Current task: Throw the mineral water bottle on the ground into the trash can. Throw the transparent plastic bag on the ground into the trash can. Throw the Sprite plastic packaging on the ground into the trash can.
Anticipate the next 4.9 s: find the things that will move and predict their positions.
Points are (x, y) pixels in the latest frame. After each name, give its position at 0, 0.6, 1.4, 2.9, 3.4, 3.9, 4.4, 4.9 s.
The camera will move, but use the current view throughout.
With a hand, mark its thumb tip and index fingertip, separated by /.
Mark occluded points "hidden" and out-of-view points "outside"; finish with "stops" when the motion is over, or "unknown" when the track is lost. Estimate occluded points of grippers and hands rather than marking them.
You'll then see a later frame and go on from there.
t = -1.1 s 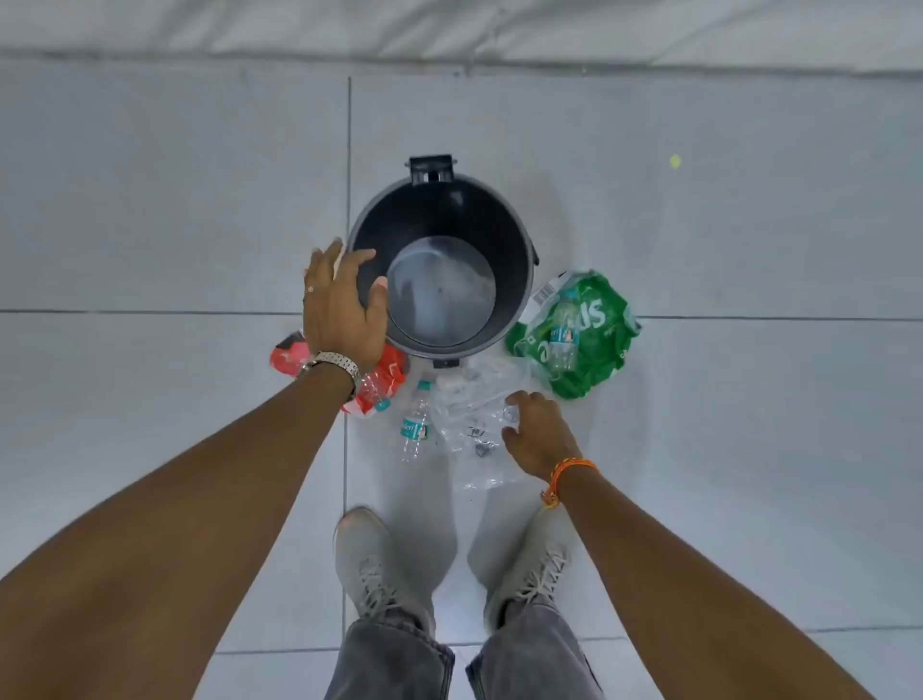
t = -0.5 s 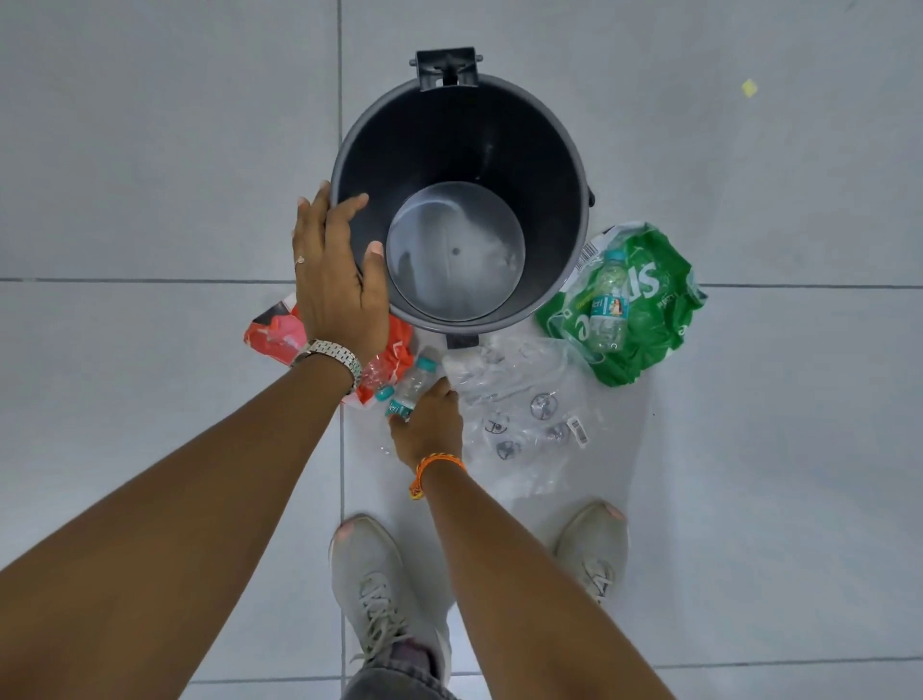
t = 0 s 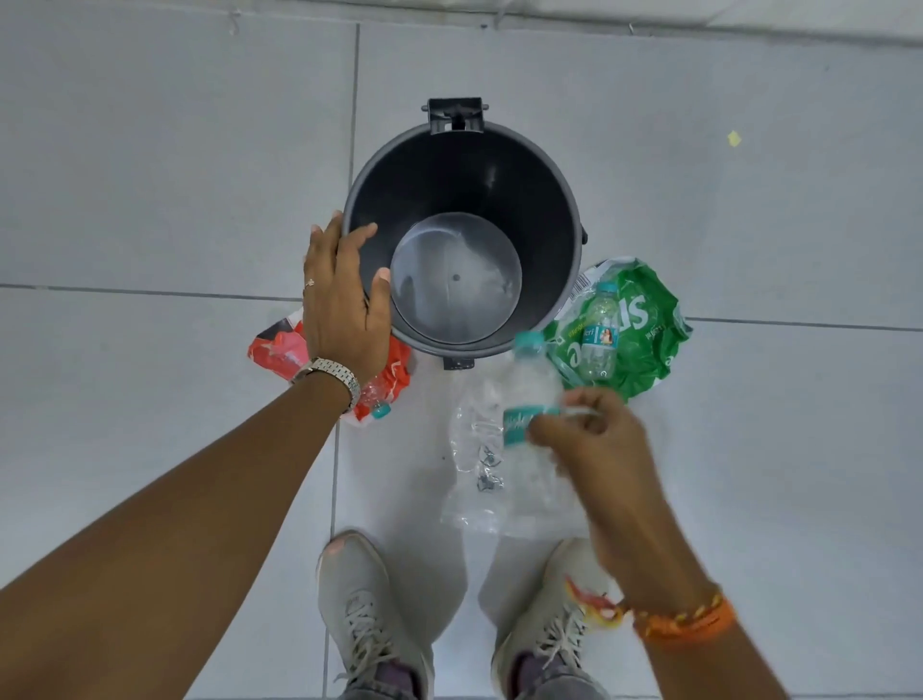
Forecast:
small clear water bottle with teal label: (531, 411) (495, 263) (495, 263) hidden hidden hidden hidden hidden
small clear water bottle with teal label: (598, 333) (598, 333) hidden (615, 309) (412, 265) (412, 265) (412, 265) hidden
transparent plastic bag: (493, 459) (493, 459) (705, 367) (487, 241) (487, 241) (487, 241) (487, 241) hidden
green Sprite plastic packaging: (620, 329) (620, 329) (620, 329) (620, 329) (620, 329) (603, 332) (665, 295) (473, 220)
left hand: (382, 270)/(371, 230) (377, 270)/(369, 230) (378, 268)/(357, 222) stops
right hand: (516, 423)/(551, 401) (609, 338)/(626, 340) (727, 360)/(779, 305) (582, 341)/(587, 313) (624, 251)/(623, 230) (556, 405)/(570, 361) (638, 335)/(644, 320) (433, 294)/(439, 274)

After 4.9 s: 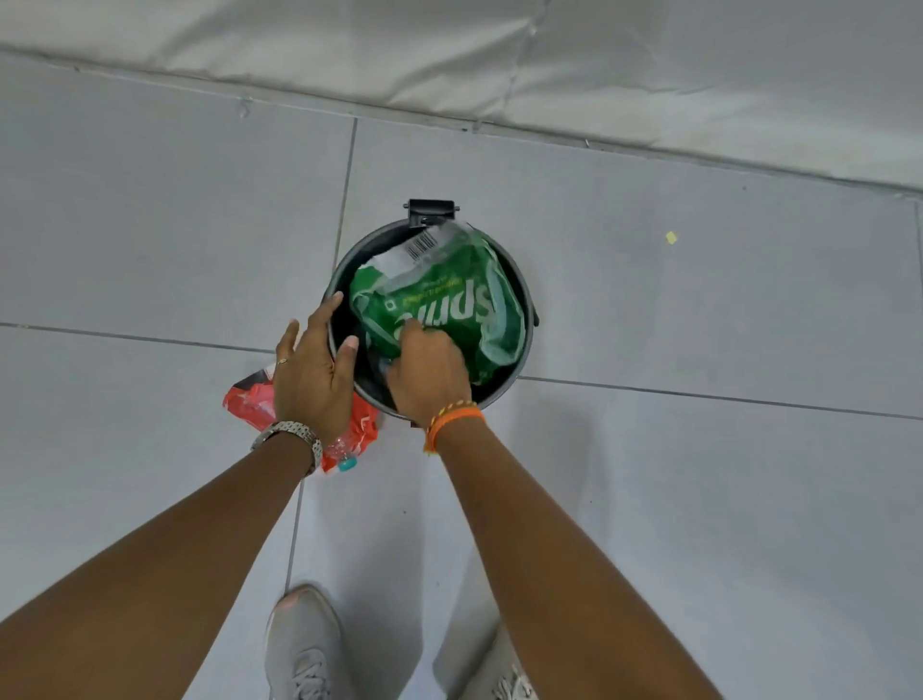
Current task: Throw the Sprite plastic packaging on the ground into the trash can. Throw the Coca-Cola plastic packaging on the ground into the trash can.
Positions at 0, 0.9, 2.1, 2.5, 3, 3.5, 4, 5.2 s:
small clear water bottle with teal label: (339, 449) (339, 449) (329, 359) (401, 379) (401, 379) (401, 379) hidden hidden
green Sprite plastic packaging: (440, 303) (429, 327) (429, 327) (429, 327) (429, 327) (429, 327) hidden hidden
red Coca-Cola plastic packaging: (300, 414) (300, 414) (300, 414) (300, 414) (297, 407) (309, 293) (383, 278) (422, 301)
left hand: (346, 337)/(334, 297) (262, 402)/(246, 381) (340, 341)/(333, 374) (305, 430)/(266, 460) (273, 440)/(274, 442) (279, 374)/(273, 362) (410, 365)/(386, 280) (401, 334)/(419, 303)
right hand: (401, 363)/(408, 345) (517, 316)/(525, 273) (529, 320)/(531, 281) (528, 318)/(530, 281) (529, 319)/(532, 282) (543, 312)/(555, 284) (437, 325)/(445, 262) (453, 399)/(458, 337)

